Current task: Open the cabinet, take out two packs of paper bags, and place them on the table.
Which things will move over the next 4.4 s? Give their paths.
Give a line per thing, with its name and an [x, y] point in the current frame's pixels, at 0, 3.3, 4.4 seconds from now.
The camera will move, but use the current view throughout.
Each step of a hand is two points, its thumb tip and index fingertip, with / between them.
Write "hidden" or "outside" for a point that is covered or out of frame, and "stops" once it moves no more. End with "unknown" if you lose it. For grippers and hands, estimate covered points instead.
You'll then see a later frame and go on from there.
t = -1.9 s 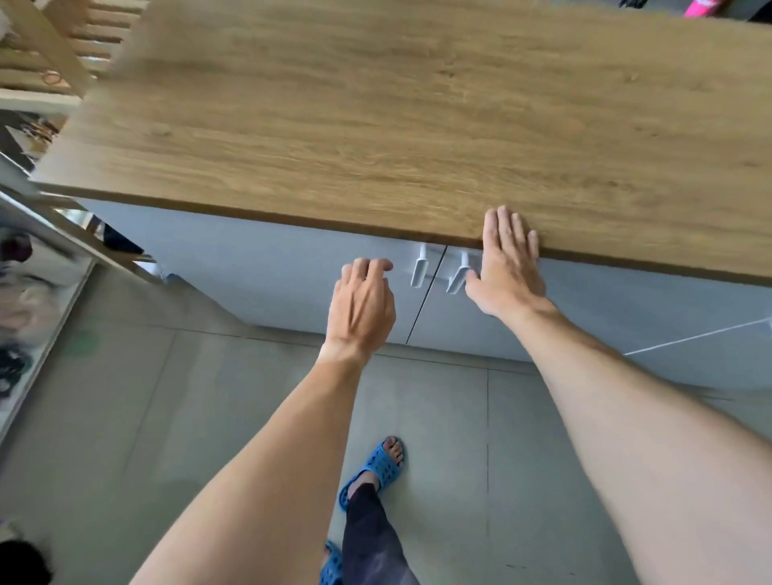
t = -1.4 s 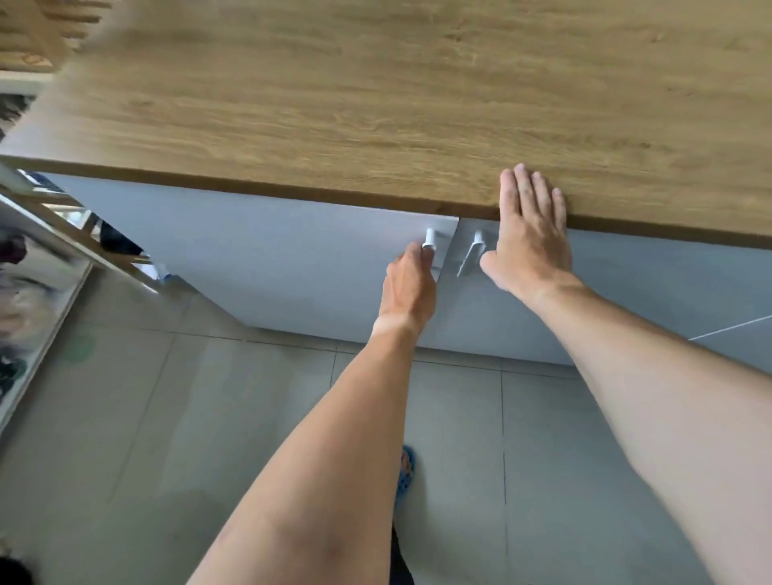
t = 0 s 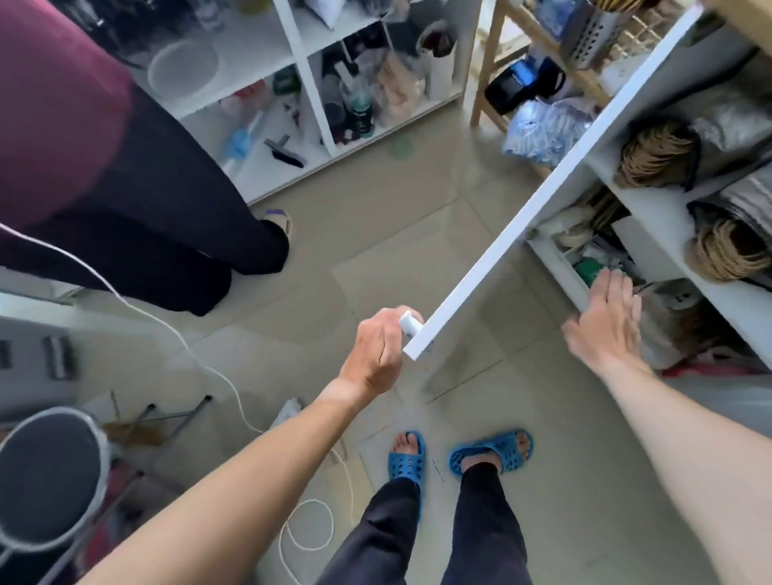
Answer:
white cabinet door: [549, 203] [364, 191] [364, 191]
plastic-wrapped pack of narrow paper bags: [694, 135] [649, 155] outside
left hand: [395, 315]/[423, 336] [649, 124]/[601, 149] outside/[762, 103]
right hand: [577, 318]/[612, 271] [679, 144]/[669, 169] outside

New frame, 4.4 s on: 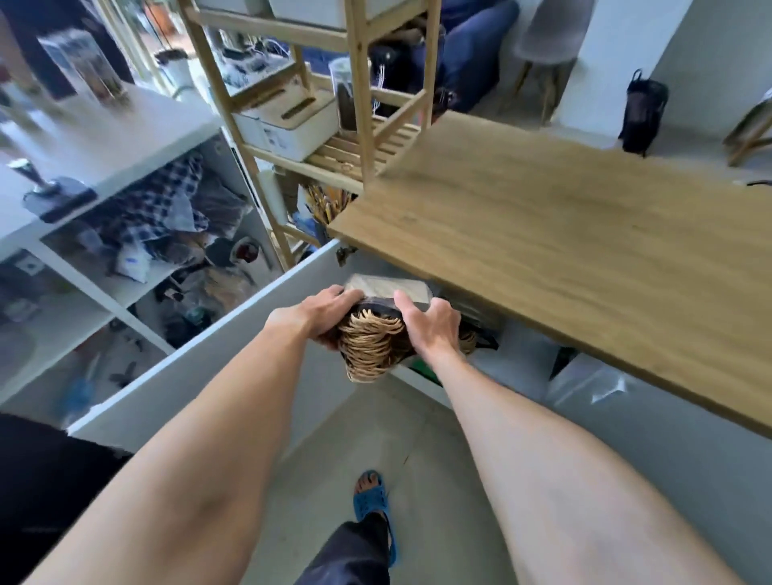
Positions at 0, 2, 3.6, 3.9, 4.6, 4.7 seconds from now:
plastic-wrapped pack of narrow paper bags: [381, 316] [465, 182] stops
plastic-wrapped pack of wide paper bags: [474, 332] [474, 332] hidden [459, 344] [450, 413] [462, 405]
left hand: [356, 307]/[359, 305] [406, 235]/[398, 242] unknown
right hand: [399, 287]/[414, 319] [491, 250]/[489, 259] unknown

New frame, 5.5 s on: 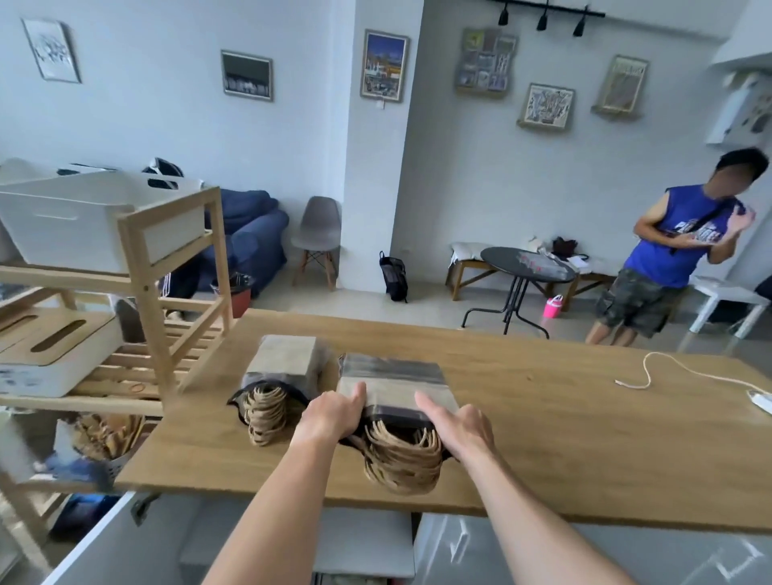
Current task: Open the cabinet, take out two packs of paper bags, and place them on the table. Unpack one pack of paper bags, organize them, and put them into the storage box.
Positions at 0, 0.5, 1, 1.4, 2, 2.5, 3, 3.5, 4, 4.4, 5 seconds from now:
plastic-wrapped pack of narrow paper bags: [279, 380] [279, 380] [279, 380] [279, 380] [279, 380] [279, 380] [284, 366] [280, 362] [279, 363] [277, 363] [274, 371]
plastic-wrapped pack of wide paper bags: [396, 400] [365, 396] [366, 392] stops
left hand: [365, 381]/[342, 411] [332, 380]/[324, 403] [339, 387]/[321, 404] [335, 392]/[321, 416] [301, 419]/[287, 433] [274, 398]/[265, 400] [271, 398]/[268, 389] [264, 395]/[259, 396] [254, 395]/[264, 391] [264, 402]/[259, 400] [262, 417]/[251, 419]
right hand: [421, 390]/[447, 421] [375, 383]/[395, 413] [377, 388]/[405, 407] [379, 393]/[412, 403] [381, 432]/[409, 433] [330, 411]/[354, 399] [288, 399]/[302, 369] [292, 386]/[295, 373] [288, 393]/[299, 373] [290, 394]/[292, 400] [300, 392]/[303, 382]

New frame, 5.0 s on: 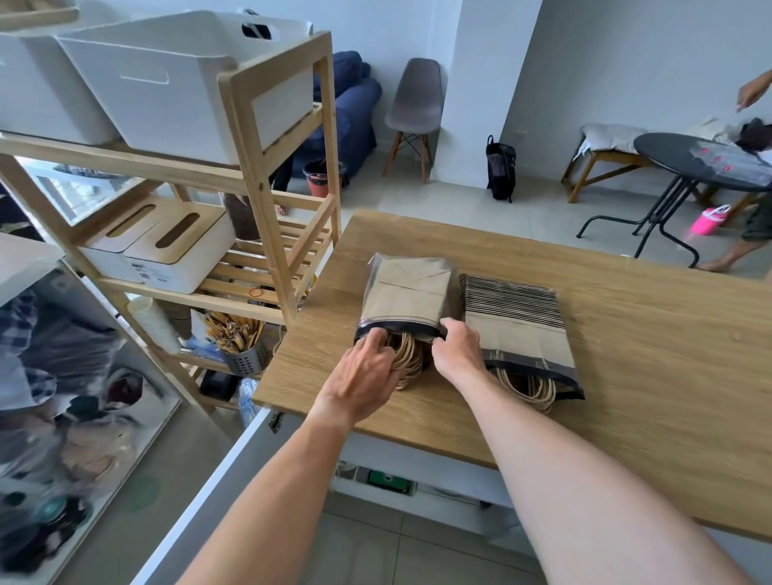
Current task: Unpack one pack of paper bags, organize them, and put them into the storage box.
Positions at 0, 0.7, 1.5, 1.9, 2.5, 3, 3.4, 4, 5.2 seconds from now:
plastic-wrapped pack of narrow paper bags: [407, 304] [404, 305] [399, 312] [398, 310] [409, 295] [418, 288] [412, 300] stops
stack of brown paper bags: hidden hidden hidden [408, 350] [412, 334] [421, 335] [418, 374] [481, 421] [442, 389]
left hand: [402, 366]/[387, 364] [413, 372]/[399, 379] [407, 347]/[393, 363] [383, 332]/[368, 336] [377, 305]/[374, 305] [403, 304]/[371, 311] [407, 378]/[376, 368] [458, 437]/[450, 428] [445, 353]/[445, 362]
right hand: [443, 338]/[442, 321] [435, 329]/[436, 351] [418, 341]/[444, 339] [407, 332]/[438, 330] [409, 334]/[443, 327] [421, 339]/[456, 333] [420, 405]/[448, 394] [494, 441]/[471, 440] [452, 351]/[462, 355]

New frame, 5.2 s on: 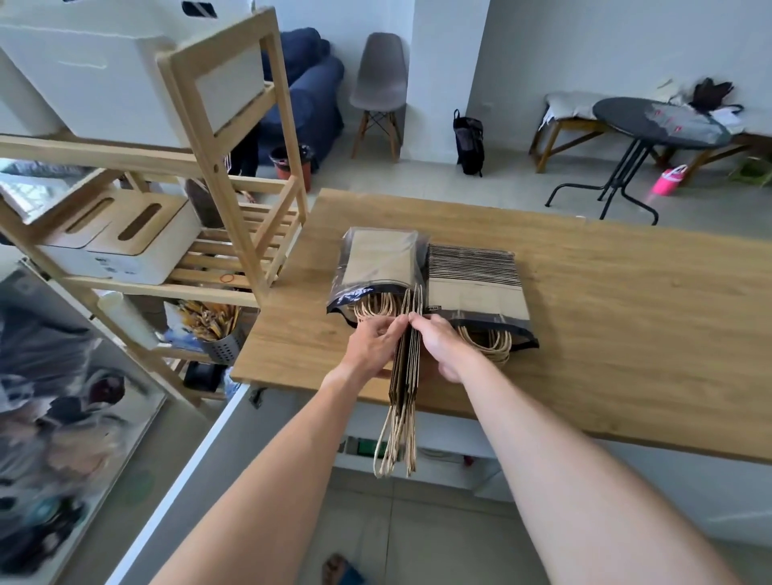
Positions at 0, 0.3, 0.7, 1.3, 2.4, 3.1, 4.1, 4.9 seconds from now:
stack of brown paper bags: [407, 347] [402, 354] [400, 355] [410, 361] [421, 355] [417, 358] [409, 367] [396, 319]
left hand: [406, 312]/[408, 323] [399, 320]/[400, 345] [398, 321]/[400, 330] [413, 325]/[409, 315] [412, 331]/[426, 314] [408, 332]/[417, 314] [432, 348]/[417, 343] [375, 346]/[367, 330]
right hand: [413, 311]/[425, 316] [412, 314]/[419, 322] [410, 317]/[413, 322] [417, 311]/[420, 318] [421, 314]/[423, 327] [428, 308]/[426, 327] [454, 347]/[420, 322] [412, 330]/[415, 322]

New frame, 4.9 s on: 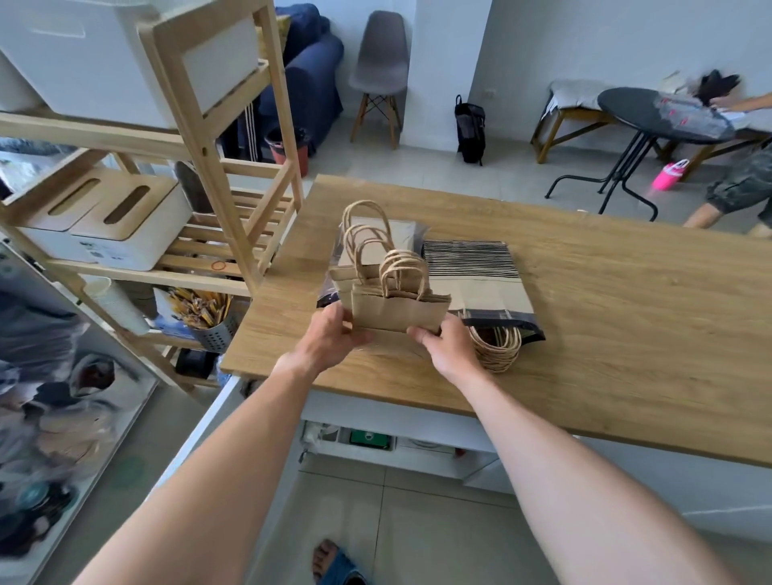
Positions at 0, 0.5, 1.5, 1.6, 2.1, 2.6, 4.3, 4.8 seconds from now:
stack of brown paper bags: [392, 314] [409, 327] [413, 339] [412, 338] [423, 365] [421, 338] outside hidden
left hand: [370, 341]/[362, 325] [383, 346]/[384, 314] [366, 357]/[371, 323] [365, 351]/[375, 321] [372, 324]/[399, 361] [372, 340]/[396, 344] outside unknown
right hand: [408, 326]/[411, 317] [416, 330]/[433, 313] [432, 353]/[449, 340] [442, 351]/[445, 344] [471, 346]/[444, 369] [474, 345]/[464, 341] outside unknown

